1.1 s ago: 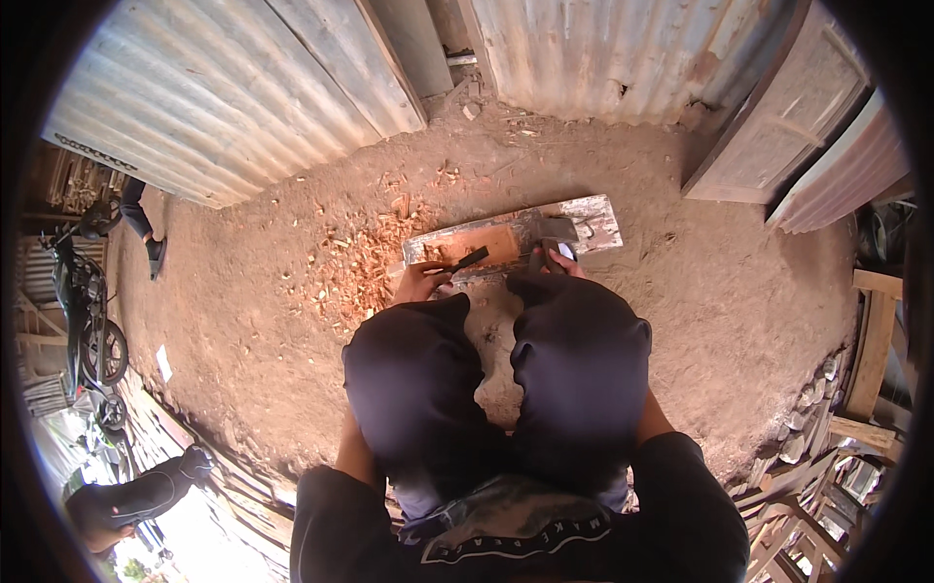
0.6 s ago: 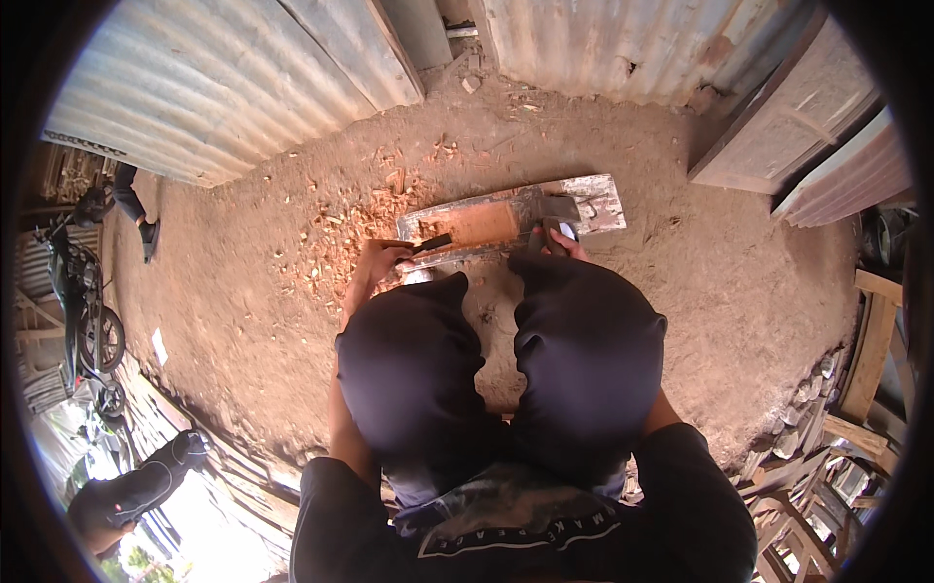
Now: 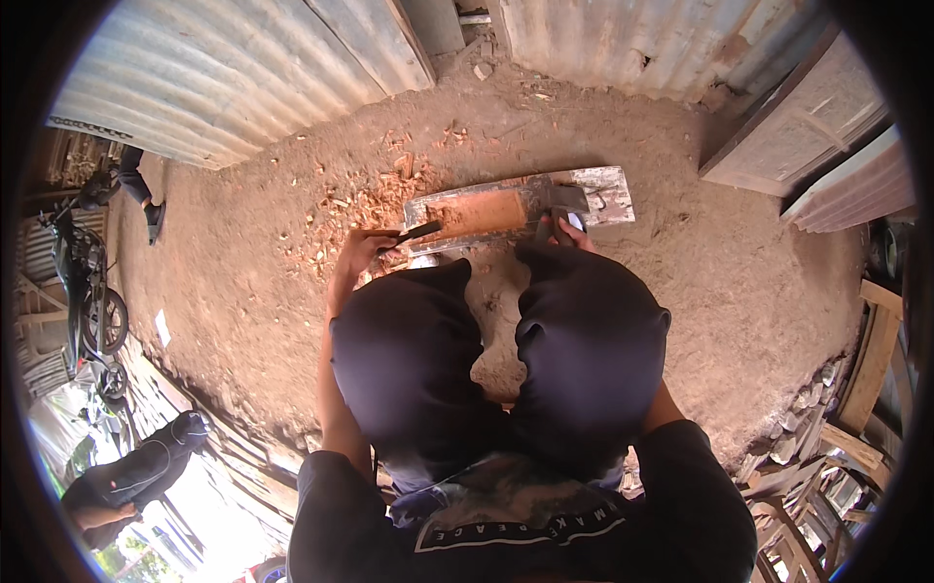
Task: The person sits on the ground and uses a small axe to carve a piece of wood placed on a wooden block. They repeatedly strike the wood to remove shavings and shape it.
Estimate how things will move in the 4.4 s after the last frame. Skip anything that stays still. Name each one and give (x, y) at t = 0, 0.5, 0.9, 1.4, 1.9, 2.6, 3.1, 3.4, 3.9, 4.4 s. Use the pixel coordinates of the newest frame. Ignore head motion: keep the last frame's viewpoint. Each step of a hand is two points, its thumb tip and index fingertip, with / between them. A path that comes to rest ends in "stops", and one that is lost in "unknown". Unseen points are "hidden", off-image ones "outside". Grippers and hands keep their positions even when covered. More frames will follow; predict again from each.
wooden-handled metal chisel: (404, 236) (381, 257) (412, 231) (412, 236) (404, 241) (405, 238) (409, 242) (411, 239) (398, 256) (437, 232)
left hand: (395, 238)/(403, 233) (380, 261)/(379, 254) (404, 236)/(407, 233) (404, 247)/(405, 235) (404, 247)/(403, 242) (402, 246)/(407, 242) (393, 253)/(399, 241) (400, 252)/(404, 244) (387, 257)/(390, 250) (417, 233)/(422, 228)

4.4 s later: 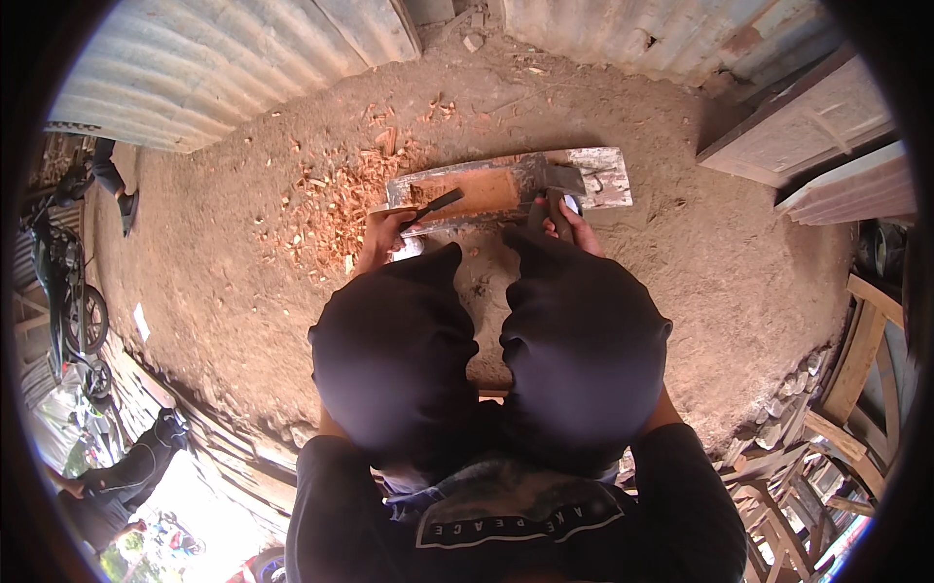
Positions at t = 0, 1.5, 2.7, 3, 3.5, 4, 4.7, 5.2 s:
wooden-handled metal chisel: (423, 213) (365, 235) (411, 206) (389, 228) (406, 225) (391, 207) (498, 205) (476, 217)
left hand: (402, 214)/(408, 209) (354, 236)/(357, 236) (399, 201)/(409, 203) (377, 222)/(383, 226) (401, 213)/(403, 217) (403, 214)/(389, 180) (523, 217)/(525, 196) (502, 231)/(507, 215)
right hand: (562, 199)/(536, 204) (565, 203)/(541, 204) (565, 202)/(545, 202) (572, 202)/(549, 202) (564, 191)/(559, 190) (557, 196)/(550, 203) stops

